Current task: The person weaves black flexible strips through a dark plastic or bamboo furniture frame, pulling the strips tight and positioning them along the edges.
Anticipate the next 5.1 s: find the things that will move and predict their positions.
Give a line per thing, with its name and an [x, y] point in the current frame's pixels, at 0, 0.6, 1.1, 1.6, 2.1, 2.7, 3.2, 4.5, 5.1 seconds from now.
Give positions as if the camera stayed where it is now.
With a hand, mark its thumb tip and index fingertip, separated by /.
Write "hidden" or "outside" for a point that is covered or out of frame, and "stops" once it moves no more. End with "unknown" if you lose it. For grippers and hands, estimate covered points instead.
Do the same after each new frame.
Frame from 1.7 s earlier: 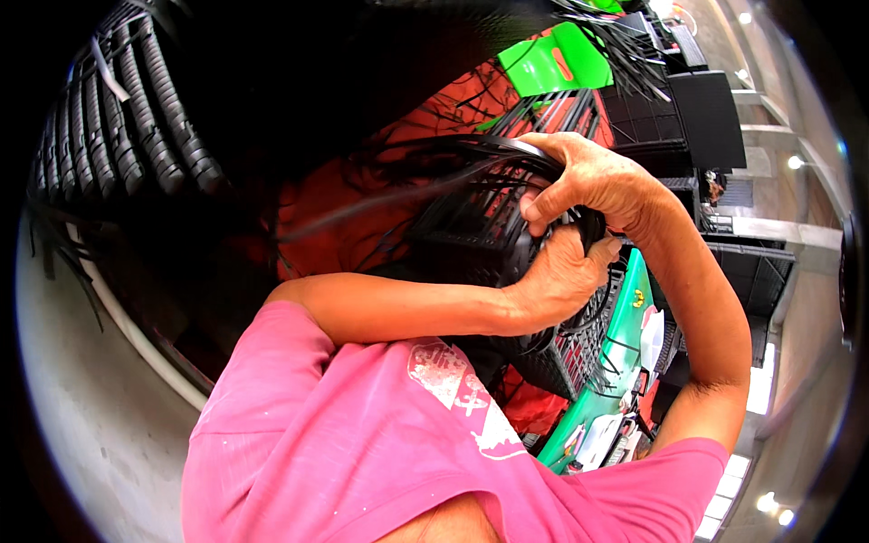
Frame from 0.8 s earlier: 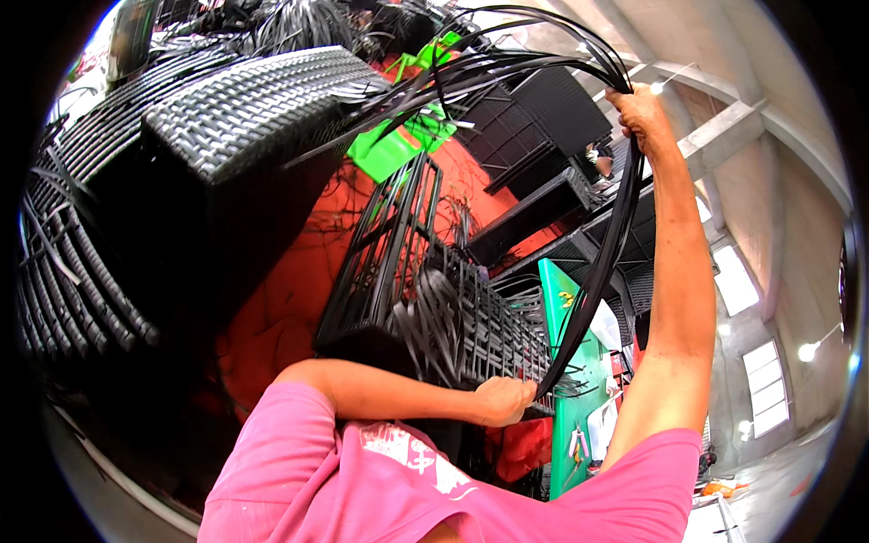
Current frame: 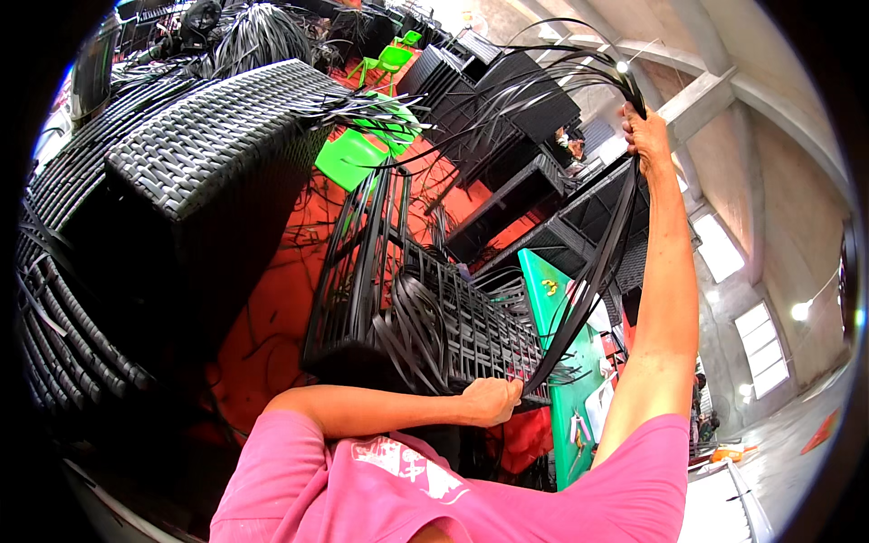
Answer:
bundle of black weaving strips: [638, 115] [609, 97] [611, 102] [624, 131] [633, 143] [616, 127] [522, 260] [354, 264] [360, 249]
left hand: [520, 402]/[508, 394] [520, 399]/[507, 391] [521, 396]/[509, 388] [518, 393]/[505, 373] [514, 394]/[501, 377] [513, 390]/[504, 377] [542, 349]/[529, 352] [251, 254]/[298, 249] [317, 218]/[327, 206]
right hand: [622, 100]/[619, 113] [593, 82]/[590, 95] [601, 91]/[597, 100] [618, 121]/[622, 117] [624, 137]/[629, 132] [608, 117]/[611, 109] [410, 125]/[415, 119] [408, 265]/[401, 250] [406, 259]/[404, 237]

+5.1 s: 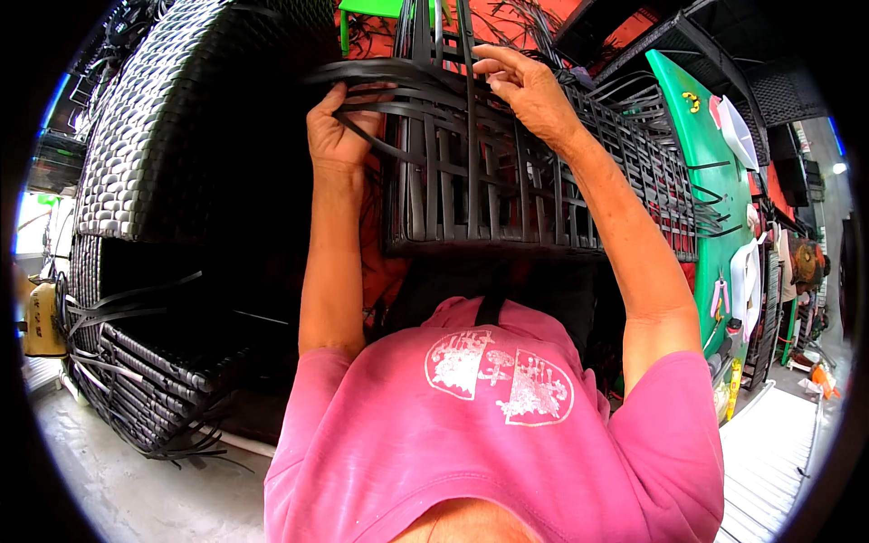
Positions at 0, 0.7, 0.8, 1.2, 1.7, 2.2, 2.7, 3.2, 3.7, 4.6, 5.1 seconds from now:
bundle of black weaving strips: [414, 88] [434, 110] [434, 107] [424, 115] [415, 119] [441, 136] [434, 148] [420, 153] [421, 155] [416, 133] [446, 137]
left hand: [335, 78]/[346, 56] [325, 126]/[381, 105] [391, 130]/[395, 115] [350, 93]/[372, 95] [313, 148]/[332, 176] [428, 140]/[410, 82] [373, 111]/[364, 98] [364, 132]/[351, 148] [376, 133]/[339, 141] [321, 95]/[355, 63] [407, 131]/[407, 97]
right hand: [486, 83]/[474, 53] [446, 131]/[476, 76] [443, 135]/[476, 82] [478, 150]/[502, 105] [457, 144]/[476, 101] [473, 149]/[481, 115] [476, 159]/[484, 121] [479, 158]/[486, 119] [484, 158]/[487, 120] [479, 159]/[494, 112] [488, 156]/[492, 122]

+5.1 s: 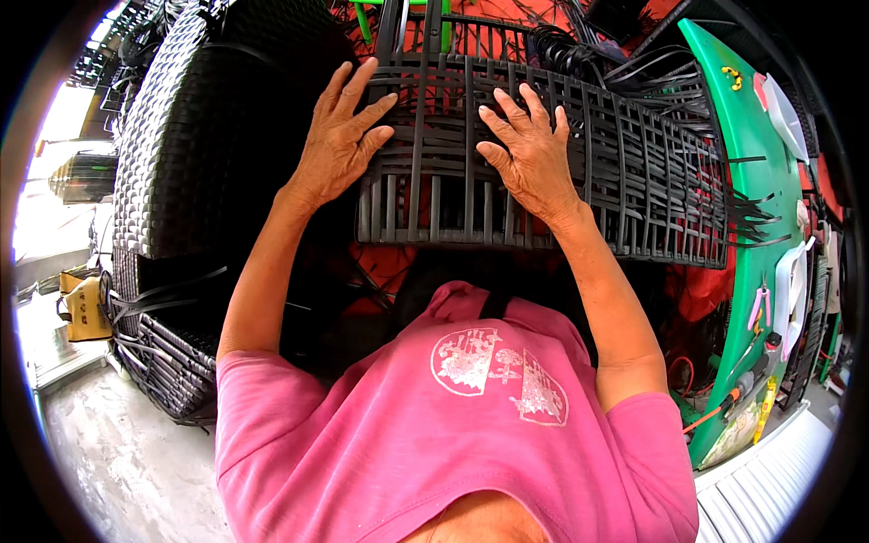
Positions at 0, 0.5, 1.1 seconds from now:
bundle of black weaving strips: [432, 133] [415, 142] [413, 142]
left hand: [390, 131]/[389, 97] [343, 130]/[355, 108] [345, 146]/[360, 123]

